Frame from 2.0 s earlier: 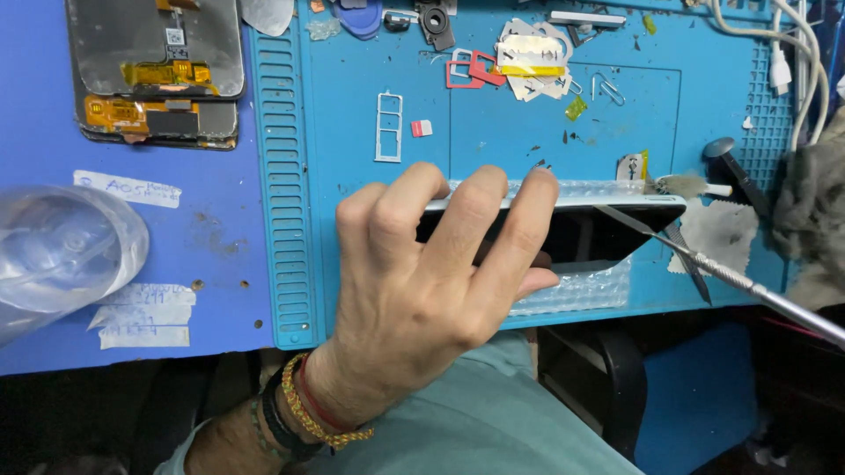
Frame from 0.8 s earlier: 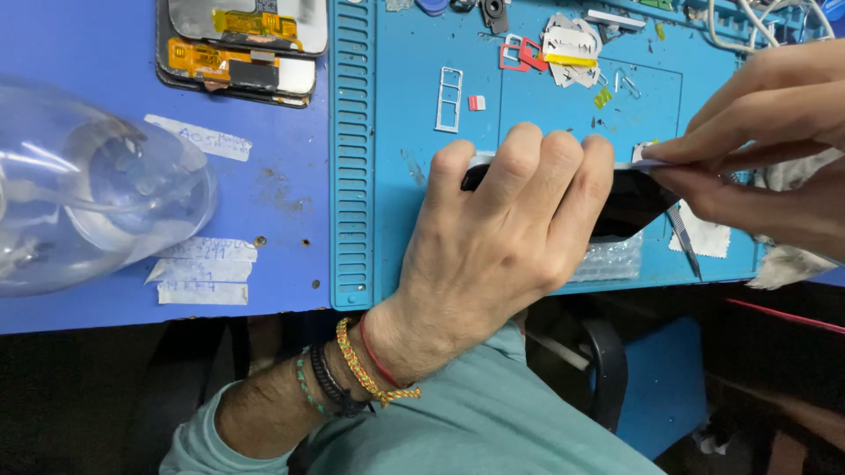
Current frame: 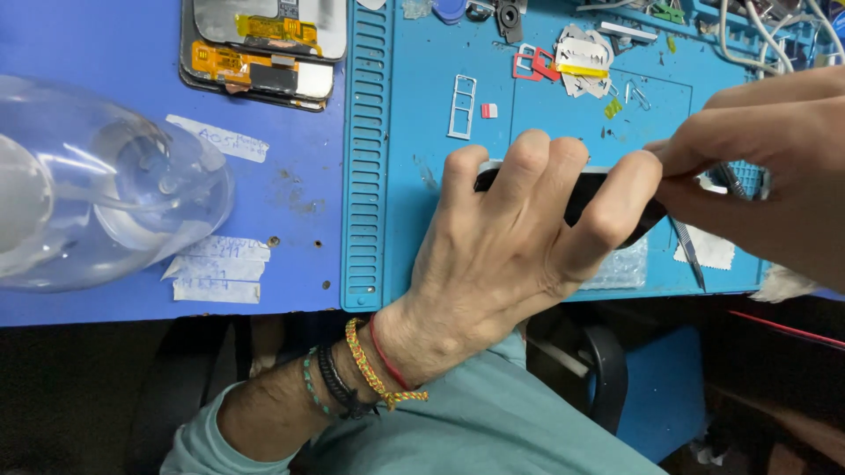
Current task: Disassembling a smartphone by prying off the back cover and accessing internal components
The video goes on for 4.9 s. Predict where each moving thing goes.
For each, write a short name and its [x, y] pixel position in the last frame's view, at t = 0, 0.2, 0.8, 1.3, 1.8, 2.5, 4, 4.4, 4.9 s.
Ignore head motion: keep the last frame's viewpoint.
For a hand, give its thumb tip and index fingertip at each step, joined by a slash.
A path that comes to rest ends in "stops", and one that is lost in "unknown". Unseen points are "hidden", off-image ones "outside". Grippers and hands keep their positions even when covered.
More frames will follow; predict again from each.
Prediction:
light blue smartphone with black screen: [581, 202] [584, 206] [589, 213] [587, 218] [614, 217] [621, 214] [649, 167] [729, 189] outside
purple plastic pry pick: hidden hidden hidden hidden hidden outside [734, 136] [756, 157] [767, 213]
thin metal spudger: hidden hidden [683, 271] [683, 271] [683, 271] outside [839, 151] stops
left hand: [629, 161]/[633, 166] [616, 171]/[638, 176] [598, 177]/[648, 182] [586, 168]/[627, 190] [632, 246]/[595, 191] [635, 251]/[617, 183] [660, 70]/[558, 40] [783, 109]/[685, 67] outside
right hand: [640, 186]/[654, 182] [641, 173]/[629, 189] [625, 183]/[610, 175] [612, 172]/[578, 178] [772, 255]/[786, 242] outside [722, 121]/[782, 118] [737, 149]/[799, 148] [751, 207]/[789, 222]

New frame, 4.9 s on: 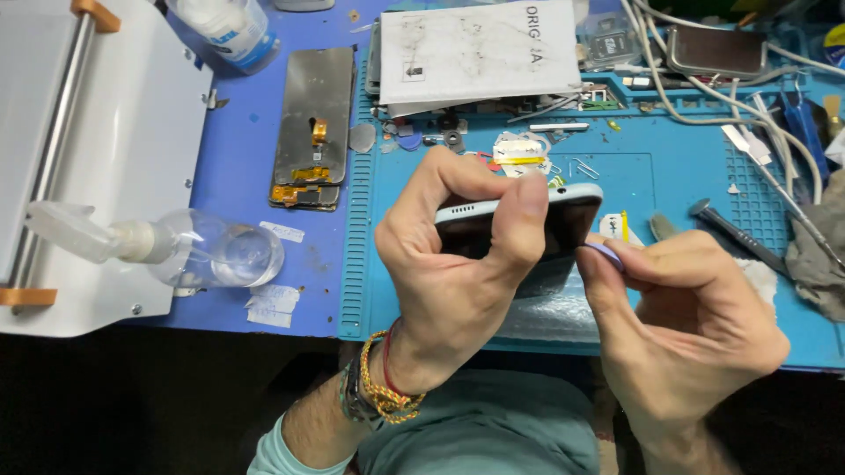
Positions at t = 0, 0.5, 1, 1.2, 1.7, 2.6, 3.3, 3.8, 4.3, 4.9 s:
light blue smartphone with black screen: [526, 244] [560, 249] [556, 254] [554, 259] [548, 275] [541, 281] [533, 278] [538, 285] [537, 289] [520, 293]
purple plastic pry pick: [602, 251] [617, 255] [640, 246] [649, 251] [654, 261] [661, 259] [673, 255] [680, 263] [678, 261] [684, 273]
left hand: [533, 185]/[503, 203] [572, 198]/[537, 223] [579, 219]/[534, 236] [587, 228]/[545, 244] [599, 235]/[607, 246] [617, 248]/[585, 258] [594, 257]/[582, 268] [593, 259]/[593, 270] [584, 263]/[584, 278] [580, 265]/[571, 276]
right hand: [589, 247]/[622, 258] [605, 245]/[633, 263] [627, 235]/[664, 261] [637, 243]/[676, 263] [641, 261]/[688, 279] [638, 245]/[690, 275] [654, 247]/[712, 273] [666, 251]/[712, 275] [670, 247]/[711, 279] [663, 254]/[703, 282]

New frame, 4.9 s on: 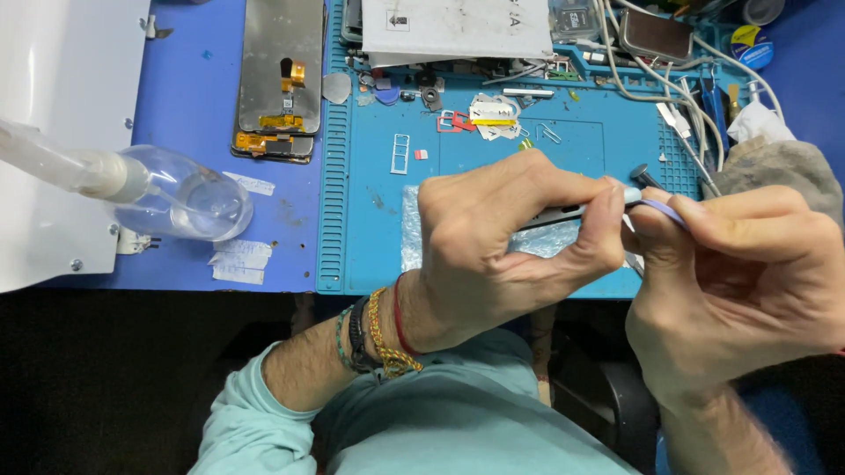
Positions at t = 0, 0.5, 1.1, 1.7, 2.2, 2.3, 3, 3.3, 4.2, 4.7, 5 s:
light blue smartphone with black screen: [554, 218] [572, 233] [570, 227] [566, 226] [564, 209] [565, 202] [570, 212] [583, 203] [583, 218] [511, 233] [504, 231]
purple plastic pry pick: [663, 210] [668, 219] [669, 212] [657, 210] [648, 202] [647, 190] [662, 211] [663, 216] [639, 227] [622, 240] [605, 238]
left hand: [614, 188]/[603, 200] [614, 197]/[620, 212] [605, 194]/[615, 210] [555, 254]/[616, 210] [625, 233]/[550, 164] [623, 220]/[544, 156] [526, 239]/[544, 207] [570, 221]/[560, 198] [609, 210]/[553, 206] [572, 196]/[563, 231] [580, 206]/[556, 231]
right hand: [647, 194]/[677, 217] [656, 201]/[690, 223] [664, 197]/[696, 220] [647, 189]/[689, 220] [634, 187]/[681, 210] [635, 180]/[676, 200] [649, 195]/[694, 223] [646, 224]/[691, 217] [634, 213]/[661, 231] [618, 235]/[639, 247] [599, 235]/[618, 248]

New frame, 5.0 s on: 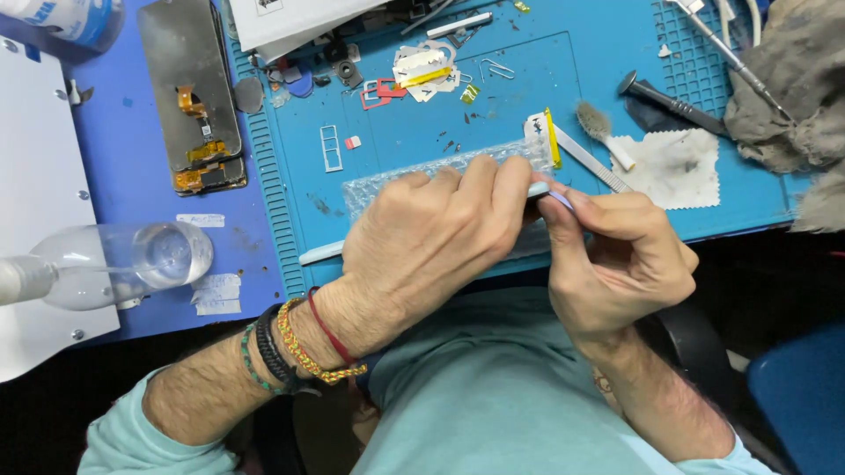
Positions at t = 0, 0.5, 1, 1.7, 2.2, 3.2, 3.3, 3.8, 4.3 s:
left hand: [513, 171]/[488, 209] [535, 177]/[494, 212] [509, 177]/[493, 209] [505, 182]/[500, 212] [500, 181]/[501, 212] [561, 209]/[493, 195] [560, 204]/[494, 197] [509, 174]/[497, 213] [511, 176]/[495, 216]
right hand: [553, 196]/[580, 208] [552, 194]/[575, 210] [554, 202]/[584, 215] [547, 192]/[574, 211] [551, 182]/[565, 215] [559, 199]/[591, 207] [554, 200]/[587, 208] [547, 201]/[578, 216] [551, 205]/[584, 218]

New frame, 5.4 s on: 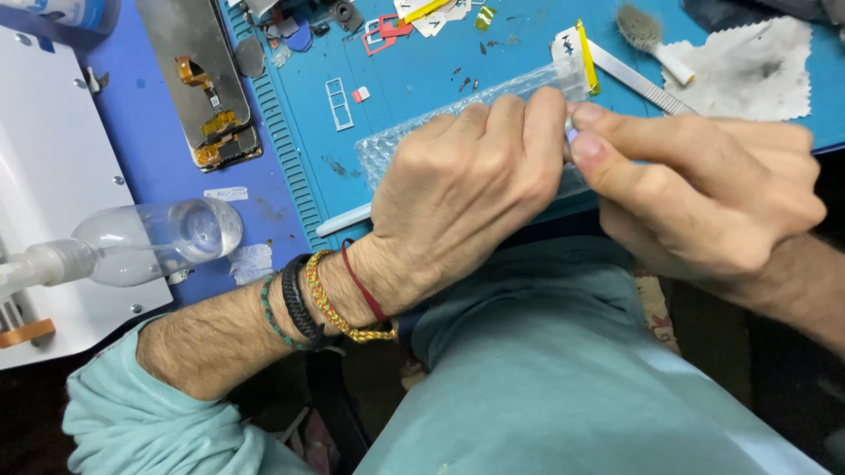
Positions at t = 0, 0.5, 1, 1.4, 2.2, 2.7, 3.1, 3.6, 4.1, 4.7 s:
light blue smartphone with black screen: [446, 178] [434, 173] [404, 180] [392, 184] [380, 188] [361, 198] [347, 208] [382, 185] [382, 180] [374, 196]
purple plastic pry pick: [572, 133] [566, 131] [543, 131] [523, 136] [483, 150] [459, 159] [413, 186] outside [515, 142] [482, 166]
left hand: [539, 100]/[523, 153] [566, 166]/[472, 170] [501, 177]/[439, 182] [424, 137]/[445, 183] [417, 139]/[437, 189] [378, 204]/[358, 184] [357, 210]/[357, 200] [389, 197]/[357, 175] [390, 193]/[362, 176] [399, 223]/[373, 182]
right hand: [619, 142]/[579, 147] [594, 134]/[581, 140] [581, 140]/[550, 134] [546, 137]/[531, 136] [481, 150]/[467, 163] [463, 154]/[470, 168] [412, 176]/[425, 190] [700, 8]/[679, 19] [521, 139]/[511, 136] [509, 199]/[474, 177]

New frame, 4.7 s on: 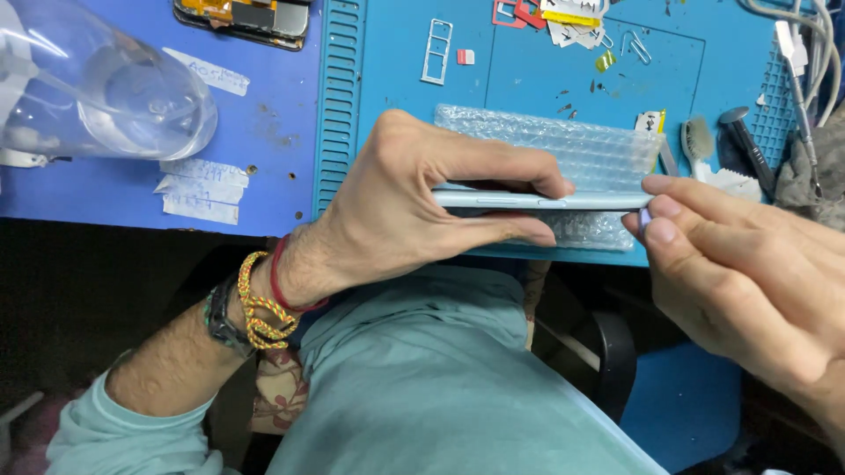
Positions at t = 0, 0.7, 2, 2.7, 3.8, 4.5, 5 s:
light blue smartphone with black screen: [539, 202] [526, 196] [496, 200] [482, 195] [475, 187] [476, 177] [527, 200]
purple plastic pry pick: [644, 218] [609, 208] [544, 218] [519, 213] [489, 201] [462, 203] [733, 106]
left hand: [556, 243]/[554, 188] [558, 233]/[548, 194] [467, 217]/[532, 197] [463, 219]/[499, 211] [480, 211]/[465, 205] [493, 205]/[448, 203] [476, 223]/[511, 194]
right hand: [648, 256]/[645, 227] [606, 214]/[618, 224] [540, 213]/[563, 235] [520, 190]/[536, 221] [489, 172]/[505, 216] [470, 182]/[478, 215] [782, 195]/[721, 116]

